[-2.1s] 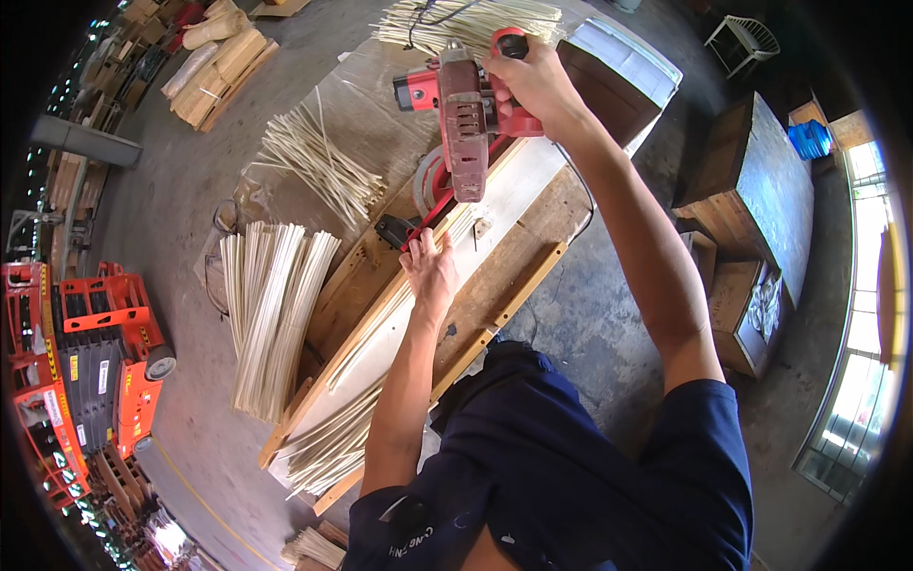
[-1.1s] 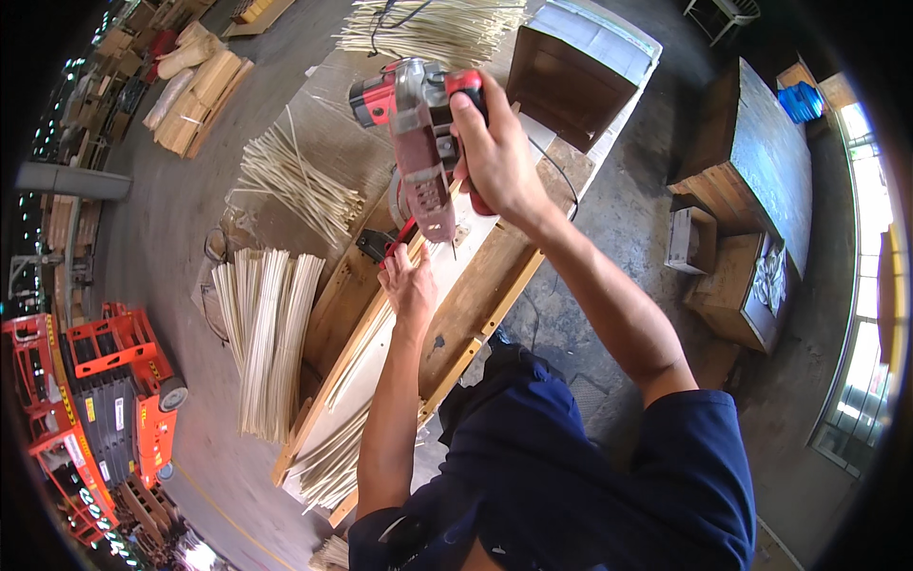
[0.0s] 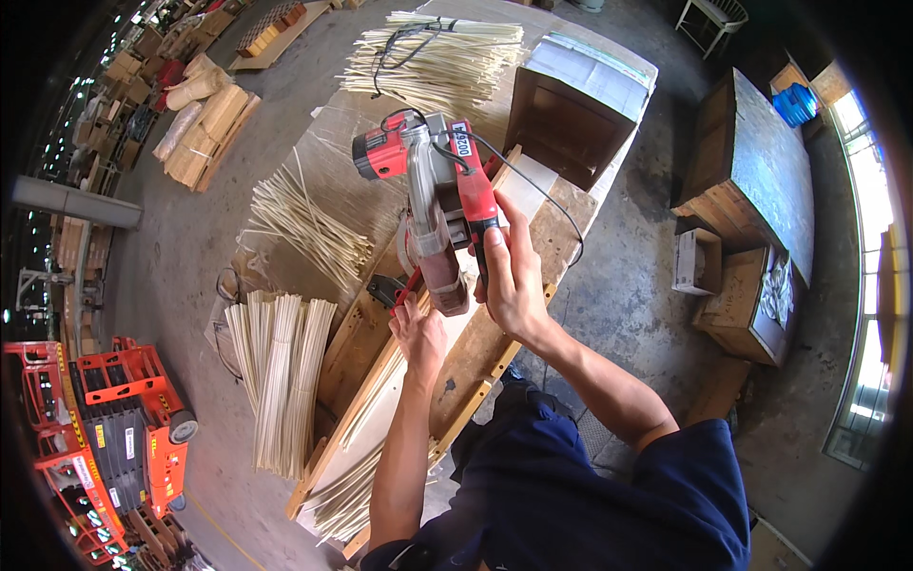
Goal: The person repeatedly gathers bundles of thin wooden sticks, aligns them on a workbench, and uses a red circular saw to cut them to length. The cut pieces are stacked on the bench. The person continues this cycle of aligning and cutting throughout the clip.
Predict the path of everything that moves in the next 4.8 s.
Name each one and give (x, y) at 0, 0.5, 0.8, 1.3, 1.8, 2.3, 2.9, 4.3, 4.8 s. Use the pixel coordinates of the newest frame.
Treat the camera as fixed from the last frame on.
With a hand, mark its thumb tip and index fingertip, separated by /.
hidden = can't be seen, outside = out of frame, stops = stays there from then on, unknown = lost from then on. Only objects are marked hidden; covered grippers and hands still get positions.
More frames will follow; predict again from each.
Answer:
red circular saw: (431, 186) (429, 186) (431, 185) (430, 183) (428, 183) (431, 183) (430, 183) (411, 160) (412, 151)
small bundle of thin wooden sticks: (389, 368) (389, 366) (390, 366) (390, 365) (390, 365) (390, 364) (391, 364) (391, 357) (408, 347)
left hand: (433, 314)/(436, 295) (432, 313)/(431, 307) (433, 314)/(435, 292) (433, 312)/(435, 288) (435, 309)/(436, 284) (431, 305)/(425, 282) (433, 307)/(425, 281) (436, 307)/(426, 282) (392, 394)/(378, 387)
right hand: (491, 230)/(495, 193) (488, 230)/(491, 197) (489, 232)/(492, 200) (489, 235)/(493, 203) (488, 240)/(493, 207) (487, 245)/(496, 210) (490, 249)/(497, 214) (401, 105)/(420, 50) (415, 100)/(423, 59)

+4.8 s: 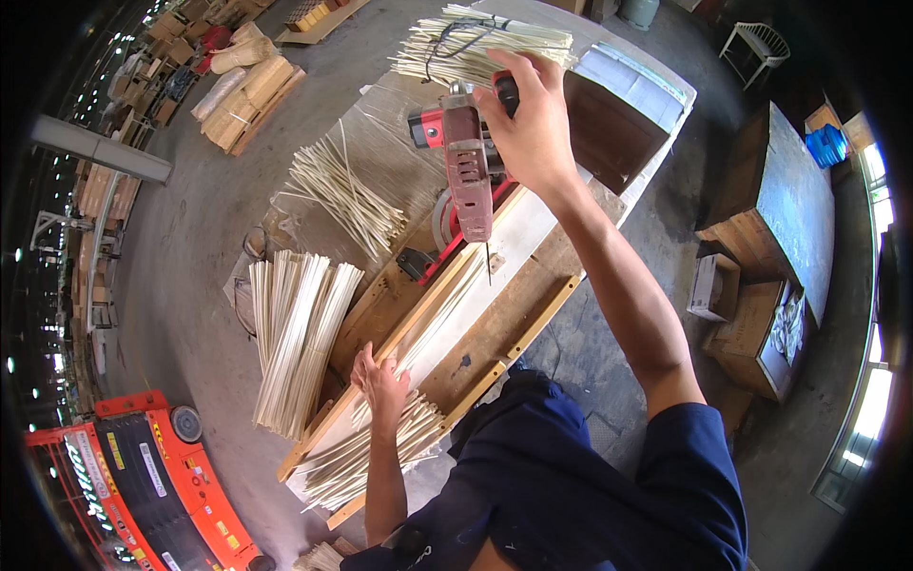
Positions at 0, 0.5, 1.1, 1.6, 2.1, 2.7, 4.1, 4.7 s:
red circular saw: (466, 144) (470, 146) (472, 145) (474, 134) (479, 129) (485, 130) (481, 135) (479, 142)
small bundle of thin wooden sticks: (428, 328) (444, 320) (421, 331) (388, 364) (328, 221) hidden hidden hidden
left hand: (406, 372)/(393, 364) (392, 374)/(374, 361) (343, 419)/(346, 419) (353, 421)/(362, 420) (334, 212)/(335, 219) (343, 403)/(337, 394) (350, 430)/(344, 423) (366, 415)/(363, 419)
right hand: (476, 92)/(489, 51) (476, 107)/(480, 83) (479, 99)/(479, 80) (497, 91)/(495, 70) (510, 87)/(503, 67) (511, 85)/(501, 68) (496, 79)/(485, 59) (504, 91)/(497, 76)

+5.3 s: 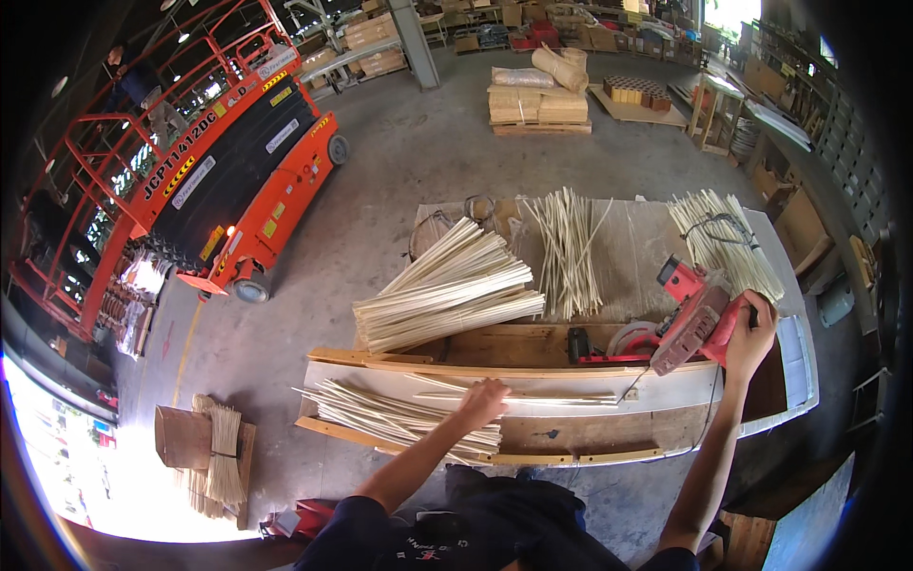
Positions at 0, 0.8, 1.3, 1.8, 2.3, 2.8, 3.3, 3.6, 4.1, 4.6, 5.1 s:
small bundle of thin wooden sticks: (514, 395) (524, 404) (533, 406) (533, 409) (540, 414) (543, 415) (542, 417) (543, 414) (537, 408) (536, 405) (538, 396)
left hand: (511, 400)/(512, 390) (508, 391)/(505, 387) (513, 382)/(511, 385) (511, 394)/(509, 392) (522, 400)/(525, 394) (538, 398)/(544, 391) (540, 405)/(543, 398) (539, 391)/(539, 387) (515, 417)/(516, 409) (524, 408)/(520, 405) (534, 411)/(526, 409)
right hand: (749, 302)/(750, 290) (580, 426)/(582, 413) (581, 399)/(614, 380) (584, 397)/(613, 381) (581, 391)/(611, 377) (585, 390)/(609, 378) (594, 396)/(604, 381) stops

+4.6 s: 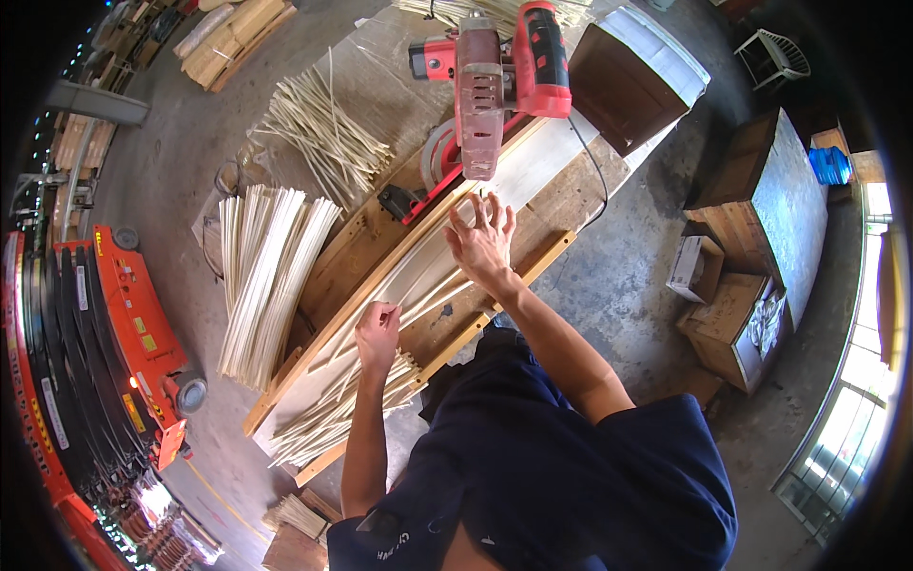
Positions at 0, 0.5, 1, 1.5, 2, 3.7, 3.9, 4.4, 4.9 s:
small bundle of thin wooden sticks: (407, 293) (400, 282) stops
left hand: (400, 305)/(394, 305) (411, 297)/(401, 304) (396, 285)/(391, 292) (405, 324)/(398, 320) (409, 297)/(410, 288) (398, 306)/(395, 300) (409, 331)/(403, 322) (411, 296)/(410, 287) (414, 274)/(412, 275)

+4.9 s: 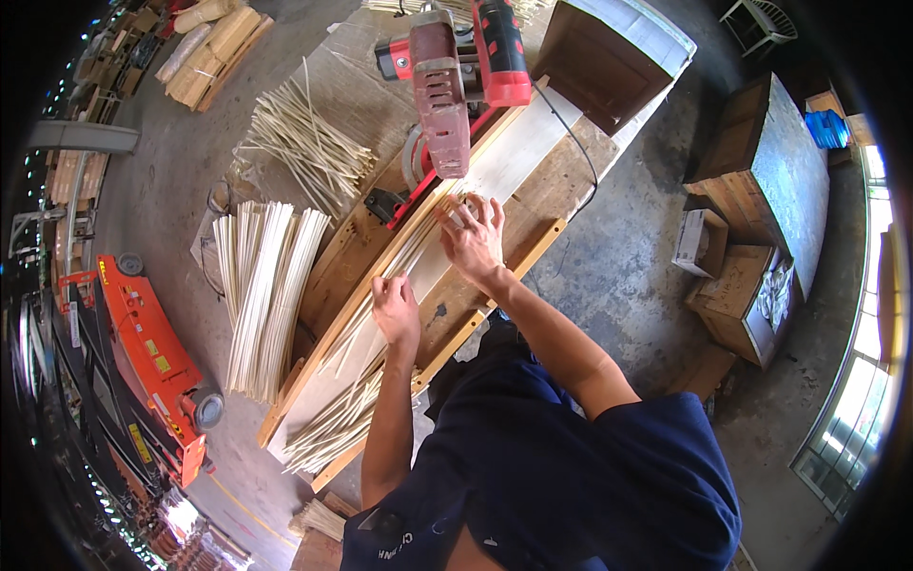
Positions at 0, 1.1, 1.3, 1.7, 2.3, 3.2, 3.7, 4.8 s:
left hand: (406, 275)/(404, 276) (407, 274)/(406, 279) (407, 273)/(407, 276) (411, 273)/(409, 271) (426, 240)/(430, 211) (440, 230)/(439, 208) stops
right hand: (443, 235)/(435, 207) (446, 227)/(435, 209) (446, 228)/(434, 209) (449, 226)/(436, 208) (449, 228)/(435, 208) (453, 235)/(450, 203) (456, 239)/(451, 206) (509, 196)/(510, 169)

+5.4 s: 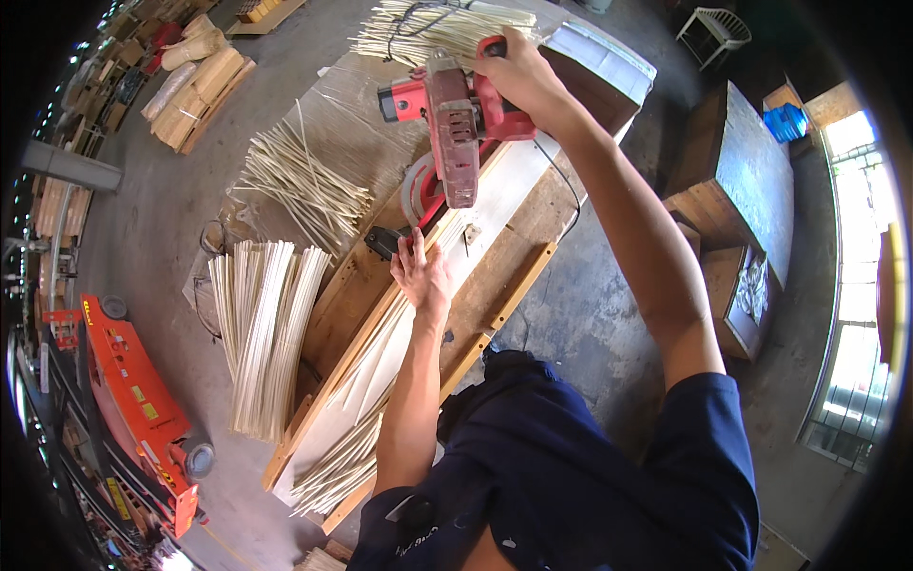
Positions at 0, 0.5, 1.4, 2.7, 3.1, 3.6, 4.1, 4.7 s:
red circular saw: (452, 114) (459, 113) (465, 122) (461, 130) stops
right hand: (466, 59)/(480, 45) (474, 72)/(490, 60) (512, 145)/(513, 122) (512, 176)/(520, 141) (511, 174)/(519, 139) (509, 180)/(517, 147) (509, 189)/(517, 154) (507, 197)/(518, 158)

